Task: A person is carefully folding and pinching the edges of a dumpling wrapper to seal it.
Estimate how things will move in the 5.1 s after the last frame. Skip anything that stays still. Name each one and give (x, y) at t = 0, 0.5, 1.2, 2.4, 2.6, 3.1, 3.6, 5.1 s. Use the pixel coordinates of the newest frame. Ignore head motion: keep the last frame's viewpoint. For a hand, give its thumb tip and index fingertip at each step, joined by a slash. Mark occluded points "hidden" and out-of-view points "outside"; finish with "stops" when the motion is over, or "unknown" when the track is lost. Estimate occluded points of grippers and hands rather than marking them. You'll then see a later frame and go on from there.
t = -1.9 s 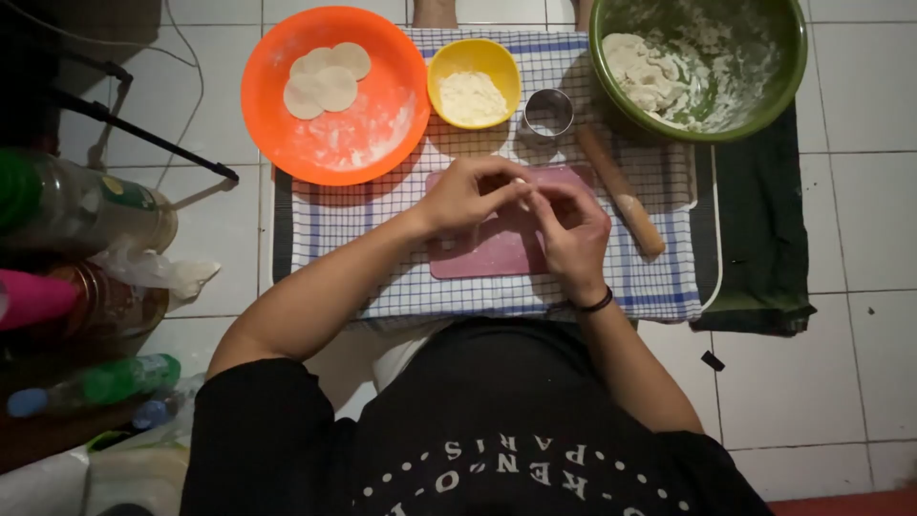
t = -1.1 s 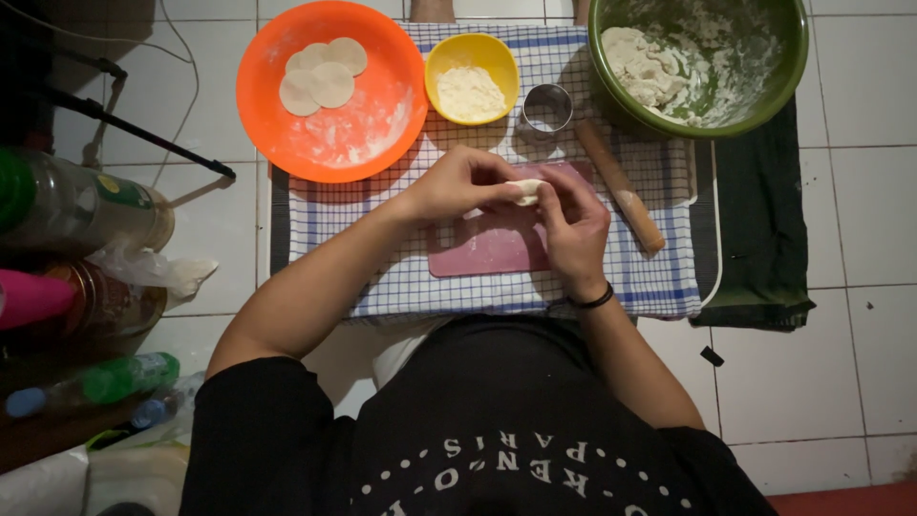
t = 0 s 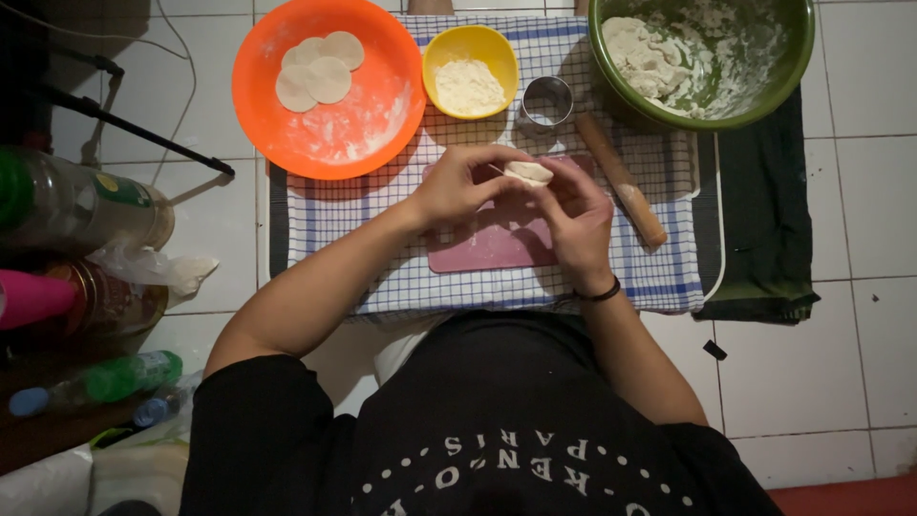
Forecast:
small white dough wrapper: (529, 173) (528, 182) (526, 172) (517, 192) (527, 184) stops
left hand: (526, 188)/(532, 156) (526, 186)/(531, 174) (524, 179)/(530, 159) (521, 206)/(521, 192) (523, 188)/(525, 176) (524, 180)/(524, 151) (523, 178)/(530, 168) (516, 172)/(521, 167)
right hand: (529, 187)/(542, 158) (530, 189)/(537, 175) (537, 176)/(540, 163) (529, 198)/(510, 194) (524, 191)/(504, 183) (519, 191)/(512, 174) (526, 186)/(511, 180) (519, 192)/(507, 189)

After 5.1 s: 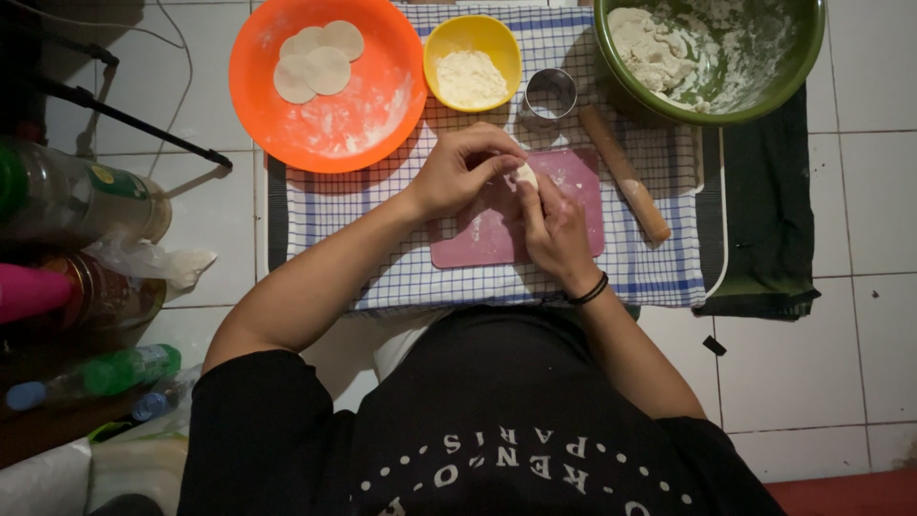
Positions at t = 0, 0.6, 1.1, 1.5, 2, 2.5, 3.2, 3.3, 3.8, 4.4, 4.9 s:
left hand: (518, 165)/(523, 160) (521, 180)/(523, 167) (520, 185)/(519, 173) (521, 184)/(521, 173) (520, 168)/(524, 156) (524, 185)/(522, 177) (523, 185)/(520, 185) (522, 185)/(519, 183) (521, 168)/(522, 161) (523, 184)/(523, 173) (524, 173)/(525, 158)
right hand: (520, 185)/(508, 182) (519, 184)/(505, 176) (519, 186)/(506, 178) (520, 189)/(509, 177) (524, 182)/(511, 172) (524, 185)/(506, 179) (522, 185)/(506, 186) (519, 187)/(507, 186) (520, 177)/(519, 164) (526, 181)/(519, 179) (533, 178)/(534, 166)

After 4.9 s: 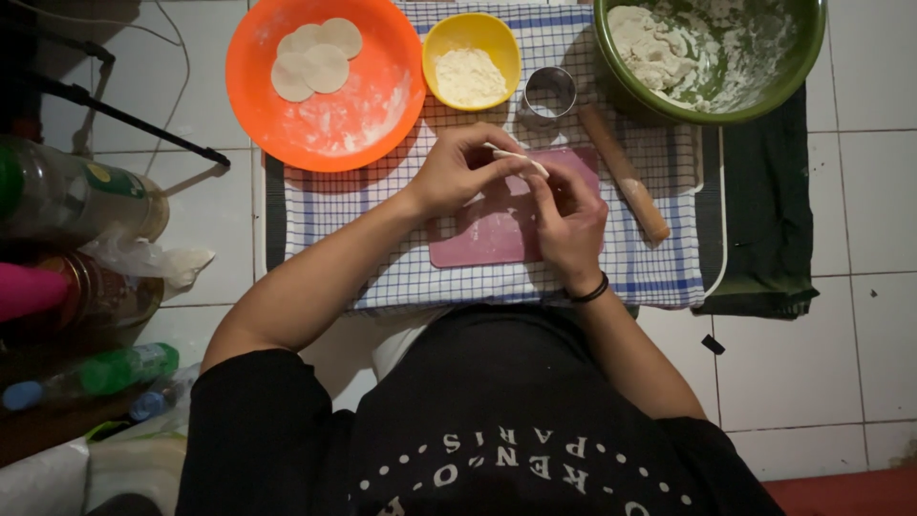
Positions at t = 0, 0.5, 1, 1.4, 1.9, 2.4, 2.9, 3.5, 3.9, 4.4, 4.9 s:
small white dough wrapper: (523, 161) (517, 173) (522, 165) (533, 176) (532, 170) (525, 161) (527, 170) (517, 185) (523, 169) (512, 167) (523, 174)
left hand: (524, 171)/(524, 157) (520, 188)/(523, 171) (526, 176)/(528, 164) (525, 177)/(525, 168) (525, 174)/(525, 167) (527, 170)/(532, 136) (525, 171)/(527, 152) (521, 175)/(517, 163) (528, 171)/(530, 150) (520, 181)/(523, 166) (519, 160)/(521, 165)
right hand: (533, 176)/(534, 165) (528, 180)/(524, 179) (514, 187)/(526, 174) (511, 187)/(514, 185) (498, 193)/(508, 187) (534, 173)/(528, 167) (529, 174)/(513, 170) (522, 184)/(507, 186) (519, 181)/(518, 175) (517, 187)/(510, 181) (516, 184)/(520, 180)

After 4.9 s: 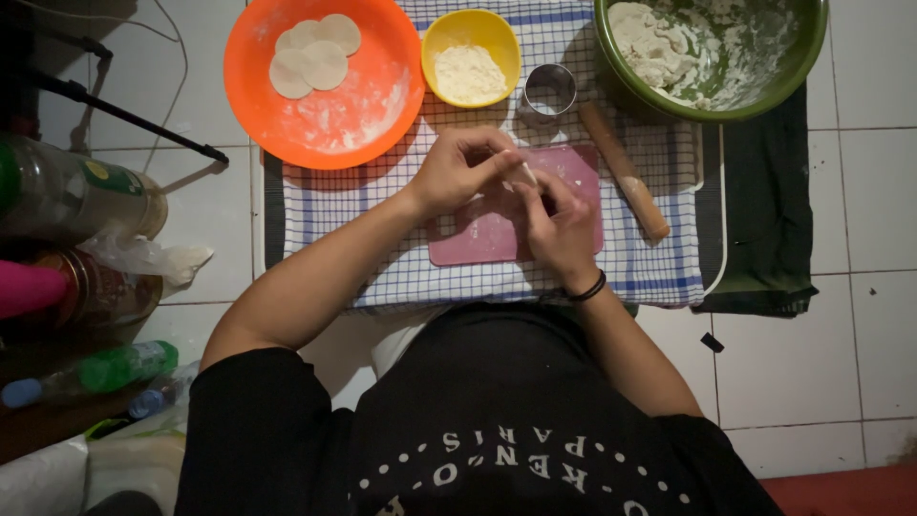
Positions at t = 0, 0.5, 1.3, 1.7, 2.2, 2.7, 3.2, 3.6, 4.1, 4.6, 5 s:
small white dough wrapper: (521, 172) (507, 167) (531, 181) (532, 192) (533, 192) (531, 186) (536, 192) (536, 186) (544, 184) (542, 189) (546, 181)
left hand: (518, 158)/(520, 163) (513, 136)/(518, 136) (518, 166)/(511, 187) (526, 189)/(528, 189) (524, 191)/(530, 183) (522, 179)/(527, 171) (521, 184)/(528, 178) (519, 178)/(524, 173) (516, 158)/(524, 158) (517, 151)/(525, 151) (514, 150)/(522, 150)
right hand: (515, 182)/(518, 178) (509, 195)/(510, 166) (503, 188)/(524, 179) (512, 193)/(521, 198) (515, 188)/(525, 207) (511, 189)/(512, 186) (518, 188)/(514, 204) (524, 183)/(514, 196) (535, 179)/(523, 182) (532, 184)/(518, 181) (543, 178)/(523, 164)

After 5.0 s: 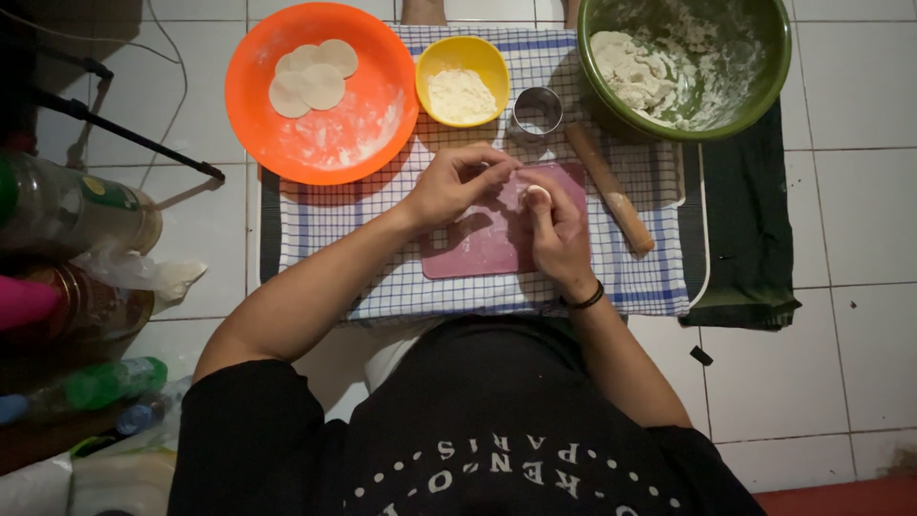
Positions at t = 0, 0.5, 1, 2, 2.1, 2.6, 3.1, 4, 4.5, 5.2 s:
small white dough wrapper: (539, 193) (516, 201) (520, 196) (512, 198) (512, 193) (517, 191) (511, 194) (519, 192) (519, 192) (513, 182)
left hand: (508, 164)/(516, 164) (519, 206)/(521, 194) (517, 204)/(519, 188) (521, 207)/(515, 194) (521, 202)/(515, 192) (519, 190)/(523, 179) (511, 184)/(514, 177) (515, 192)/(515, 182) (512, 193)/(509, 194) (514, 194)/(516, 174)
right hand: (536, 190)/(516, 177) (511, 212)/(537, 154) (524, 202)/(527, 189) (512, 203)/(509, 202) (514, 205)/(512, 193) (509, 205)/(507, 207) (493, 208)/(504, 207) (501, 202)/(503, 211) (510, 208)/(503, 219) (508, 202)/(510, 224)

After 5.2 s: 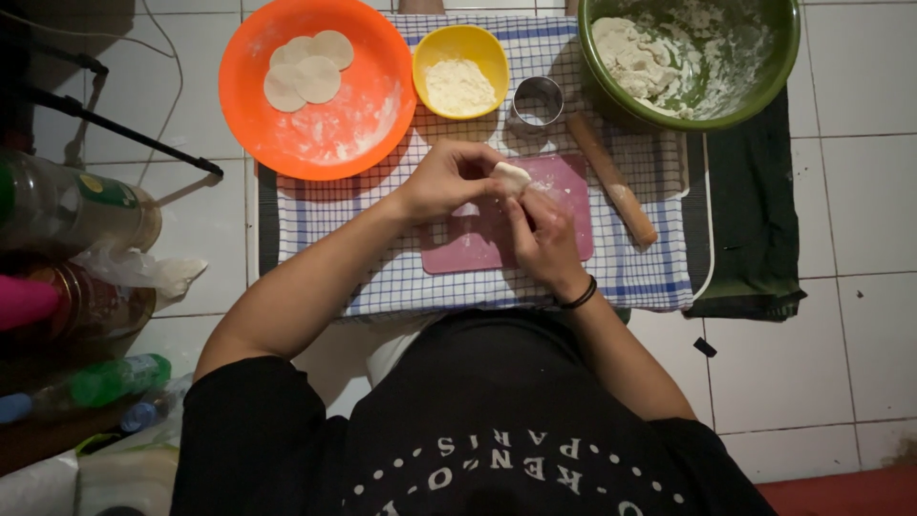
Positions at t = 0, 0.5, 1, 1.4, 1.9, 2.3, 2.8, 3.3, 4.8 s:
left hand: (513, 189)/(514, 168) (512, 174)/(513, 167) (511, 174)/(517, 167) (515, 186)/(519, 177) (513, 187)/(516, 180) (506, 192)/(506, 182) (504, 163)/(510, 158) (514, 182)/(518, 163) (514, 181)/(516, 166)
right hand: (506, 196)/(509, 218) (512, 190)/(500, 197) (511, 191)/(503, 202) (509, 194)/(509, 209) (509, 197)/(502, 207) (509, 197)/(501, 207) (503, 196)/(513, 180) (519, 186)/(527, 179) (510, 190)/(517, 182)

